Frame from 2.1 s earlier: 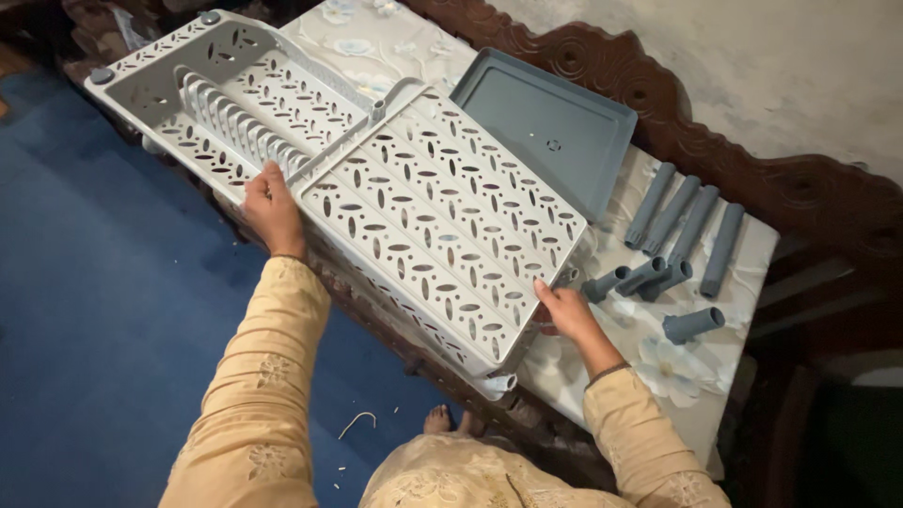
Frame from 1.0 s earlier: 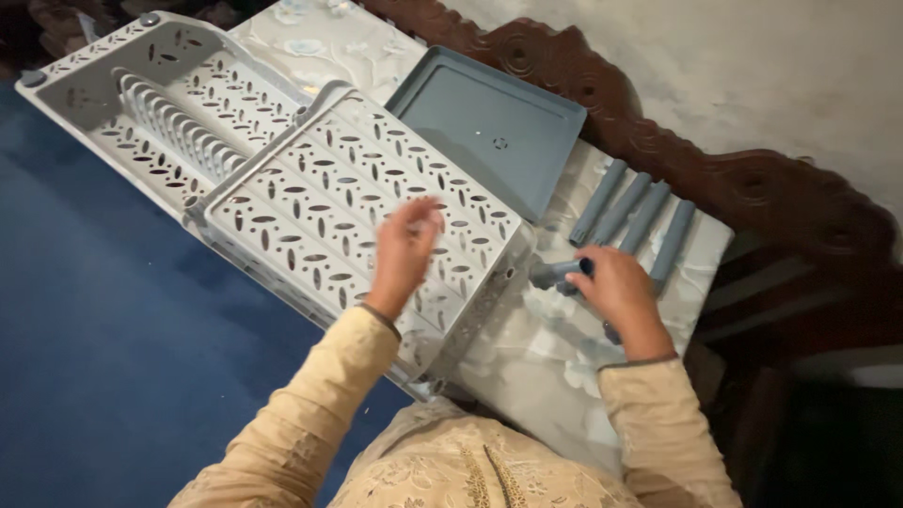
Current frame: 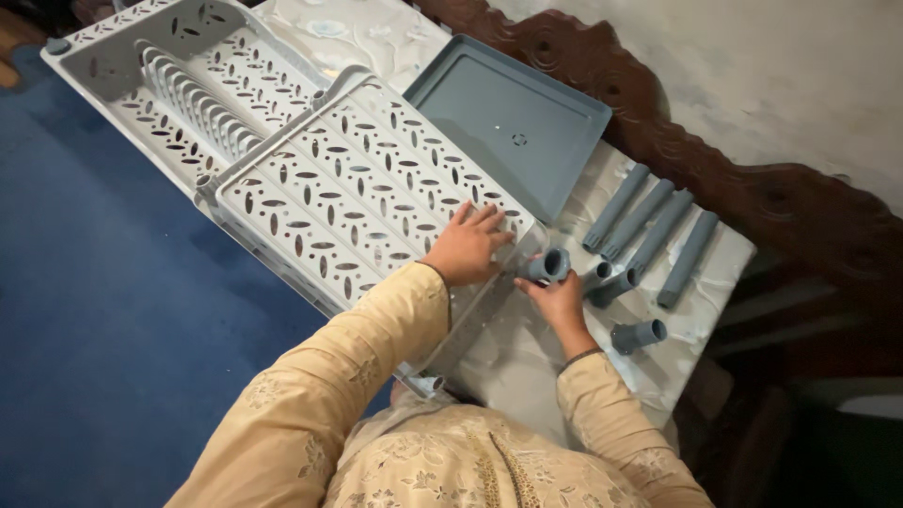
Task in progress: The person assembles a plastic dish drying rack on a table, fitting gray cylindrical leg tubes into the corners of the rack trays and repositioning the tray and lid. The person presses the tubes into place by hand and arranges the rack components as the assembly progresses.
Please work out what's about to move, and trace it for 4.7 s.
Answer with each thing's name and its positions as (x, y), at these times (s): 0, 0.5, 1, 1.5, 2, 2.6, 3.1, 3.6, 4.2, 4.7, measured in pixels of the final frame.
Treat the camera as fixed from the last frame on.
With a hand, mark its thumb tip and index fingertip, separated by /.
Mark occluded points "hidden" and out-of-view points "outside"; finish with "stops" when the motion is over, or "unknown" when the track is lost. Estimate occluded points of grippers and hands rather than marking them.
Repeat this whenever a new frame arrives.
gray flared leg tube: (614, 288) (614, 288) (614, 288) (614, 288) (614, 288) (614, 288) (614, 288) (614, 288) (617, 286) (672, 261)
left hand: (499, 270)/(511, 233) (506, 282)/(512, 233) (503, 282)/(513, 234) (505, 283)/(513, 235) (501, 282)/(513, 235) (501, 281)/(512, 235) (506, 284)/(513, 235) (503, 280)/(513, 236) (519, 255)/(539, 236) (543, 249)/(556, 225)
right hand: (511, 277)/(530, 257) (508, 276)/(523, 267) (509, 278)/(523, 268) (509, 279)/(524, 269) (506, 279)/(520, 268) (501, 277)/(523, 273) (508, 279)/(524, 269) (514, 282)/(533, 270) (618, 281)/(638, 255) (681, 267)/(700, 246)

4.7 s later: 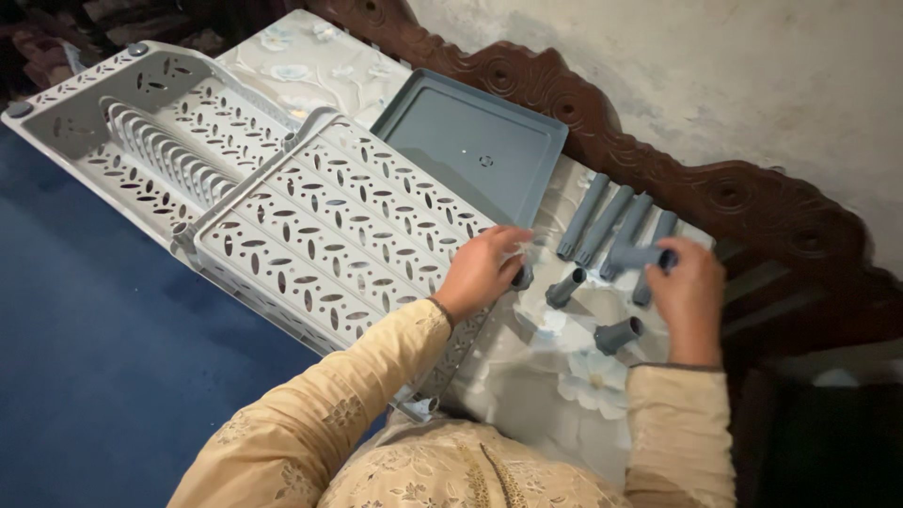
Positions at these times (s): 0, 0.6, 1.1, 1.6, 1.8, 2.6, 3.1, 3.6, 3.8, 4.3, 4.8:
white perforated rack tray: (348, 237) (348, 237) (348, 237) (379, 249) (373, 246) (379, 248) (376, 247) (375, 244) stops
gray flared leg tube: (639, 258) (521, 202) (460, 107) (301, 91) (282, 103) (282, 112) (271, 120) (274, 118) (300, 125) stops
left hand: (520, 259)/(529, 236) (503, 200)/(502, 181) (389, 144)/(371, 96) (287, 131)/(266, 117) (306, 141)/(283, 139) (304, 153)/(301, 139) stops
right hand: (648, 263)/(662, 242) (519, 239)/(538, 195) (439, 131)/(486, 62) (297, 110)/(317, 53) (282, 112)/(291, 58) (282, 113)/(299, 75) (272, 121)/(282, 83) (271, 124)/(287, 78) (246, 66)/outside (223, 68)/outside (236, 86)/outside

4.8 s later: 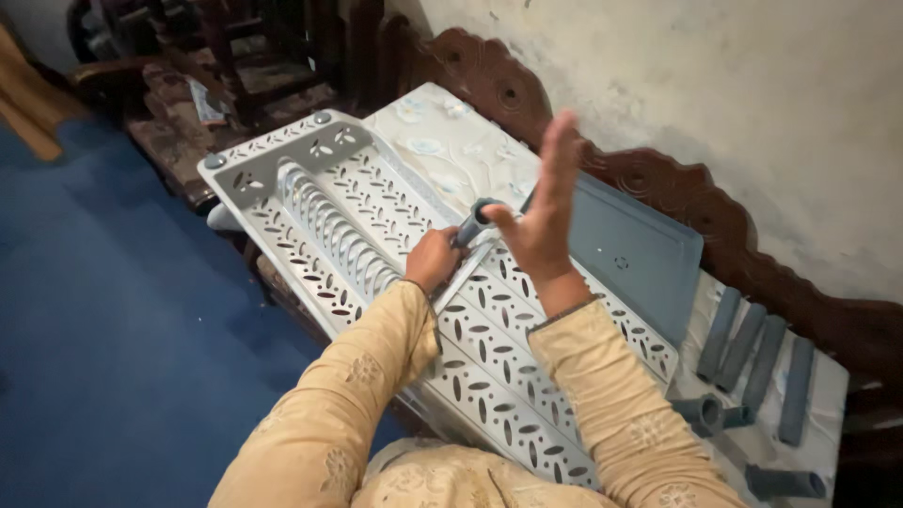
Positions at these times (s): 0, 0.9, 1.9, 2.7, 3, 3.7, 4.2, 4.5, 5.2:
gray flared leg tube: (785, 484) (785, 484) (785, 484) (785, 484) (785, 484) (789, 492) (877, 497) outside outside
left hand: (470, 250)/(465, 234) (463, 241)/(458, 230) (505, 154)/(523, 172) (634, 239)/(638, 236) (740, 323)/(723, 284) (744, 433)/(722, 398) (743, 442)/(724, 410) (765, 448)/(748, 436) (758, 463)/(735, 445)
right hand: (497, 218)/(560, 137) (462, 236)/(493, 175) (507, 248)/(528, 174) (668, 357)/(722, 257) (683, 368)/(749, 332) (779, 471)/(785, 441) outside/(890, 478) outside outside

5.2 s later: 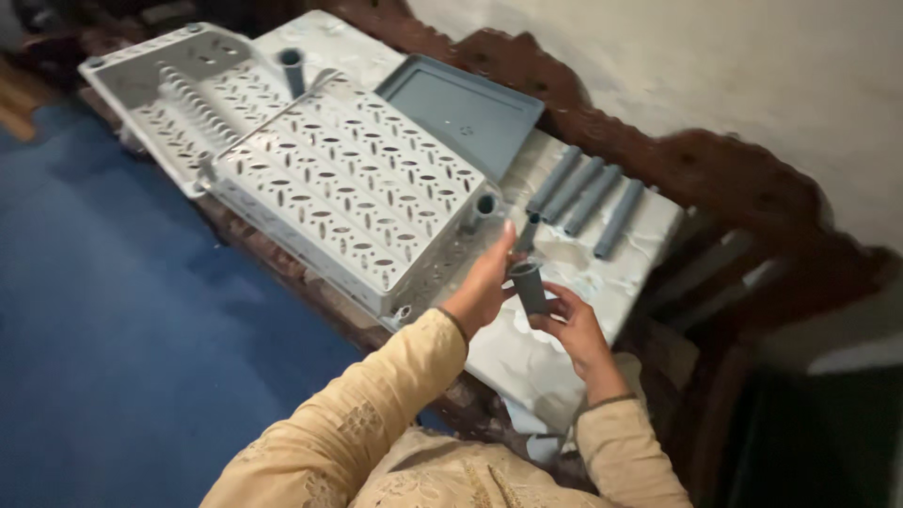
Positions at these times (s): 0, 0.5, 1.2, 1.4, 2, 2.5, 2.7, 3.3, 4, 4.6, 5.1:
gray flared leg tube: (529, 288) (530, 228) (425, 269) (418, 278) (412, 286) (409, 305) (409, 298) (390, 291) (403, 299) (399, 302) (394, 310)
left hand: (502, 229)/(517, 240) (424, 250)/(418, 250) (346, 278)/(366, 292) (348, 274)/(374, 281) (358, 274)/(379, 286) (357, 273)/(381, 279) (357, 272)/(382, 278) (352, 271)/(383, 275) (353, 275)/(381, 276) (352, 275)/(381, 280) (349, 275)/(379, 287)
right hand: (531, 316)/(538, 286) (508, 241)/(514, 233) (400, 284)/(411, 269) (393, 288)/(401, 278) (393, 311)/(406, 294) (392, 317)/(404, 299) (396, 319)/(403, 306) (388, 313)/(399, 286) (390, 322)/(395, 308) stops

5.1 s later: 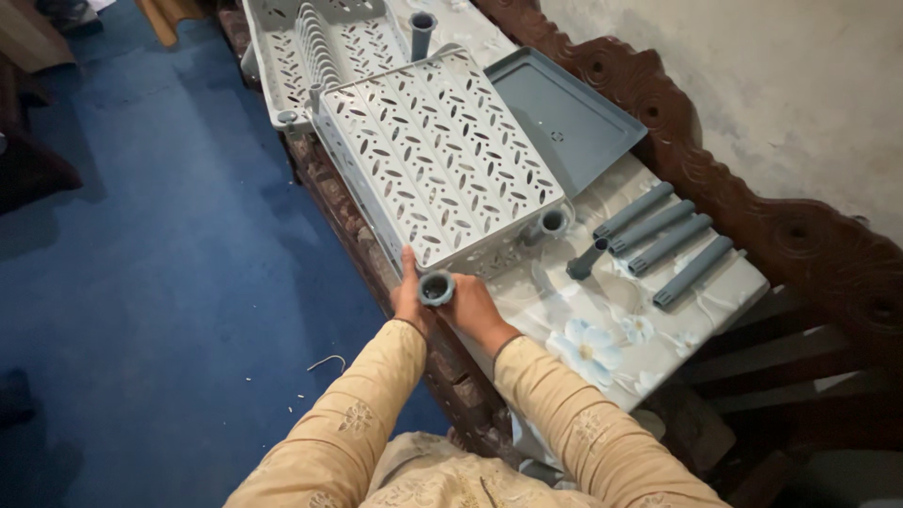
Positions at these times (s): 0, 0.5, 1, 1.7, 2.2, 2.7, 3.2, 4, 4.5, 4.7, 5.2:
gray flared leg tube: (587, 258) (587, 258) (587, 258) (587, 258) (587, 258) (587, 258) (578, 265) (492, 172) (448, 111) (386, 81) (350, 63)
left hand: (404, 243)/(427, 263) (404, 243)/(427, 258) (408, 247)/(430, 260) (407, 247)/(430, 264) (404, 246)/(430, 257) (405, 243)/(430, 252) (417, 219)/(377, 209) (493, 181)/(479, 166) (399, 143)/(397, 137) (362, 125)/(364, 133) (353, 108)/(351, 80)
right hand: (427, 299)/(433, 286) (430, 298)/(437, 286) (432, 304)/(437, 287) (439, 303)/(440, 288) (394, 245)/(420, 183) (394, 258)/(415, 208) (581, 231)/(599, 205) (504, 196)/(518, 176) (426, 139)/(442, 115) (370, 100)/(383, 81) (325, 79)/(355, 75)

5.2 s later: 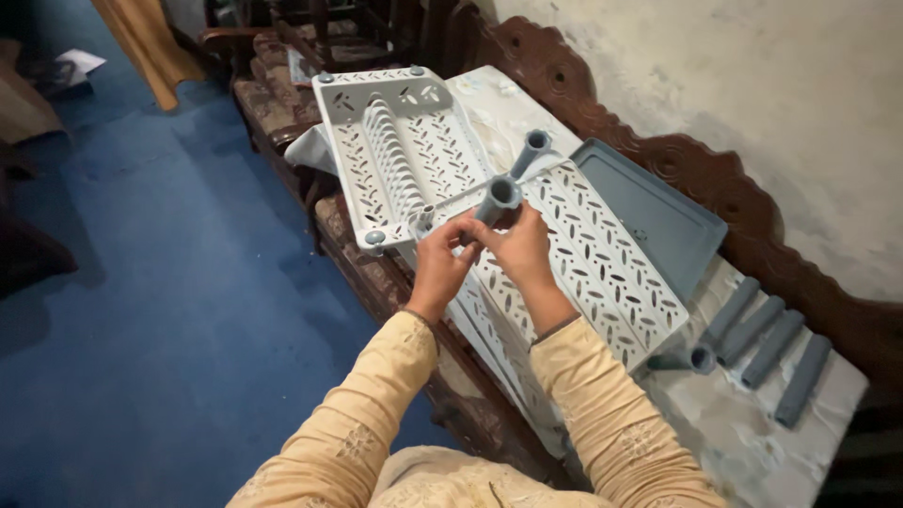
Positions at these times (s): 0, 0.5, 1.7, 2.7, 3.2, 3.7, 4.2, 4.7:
gray flared leg tube: (492, 205) (462, 187) (442, 202) (437, 207) (441, 201) (447, 213) stops
left hand: (481, 242)/(478, 212) (427, 219)/(418, 191) (434, 231)/(433, 218) (433, 233)/(434, 223) (435, 231)/(435, 218) (434, 237)/(431, 213) (432, 236)/(430, 215) (434, 235)/(428, 204)
right hand: (464, 221)/(488, 211) (447, 198)/(459, 194) (428, 213)/(451, 197) (428, 217)/(449, 203) (429, 212)/(448, 196) (460, 135)/(510, 74) (403, 142)/(432, 80) (419, 110)/(457, 37)

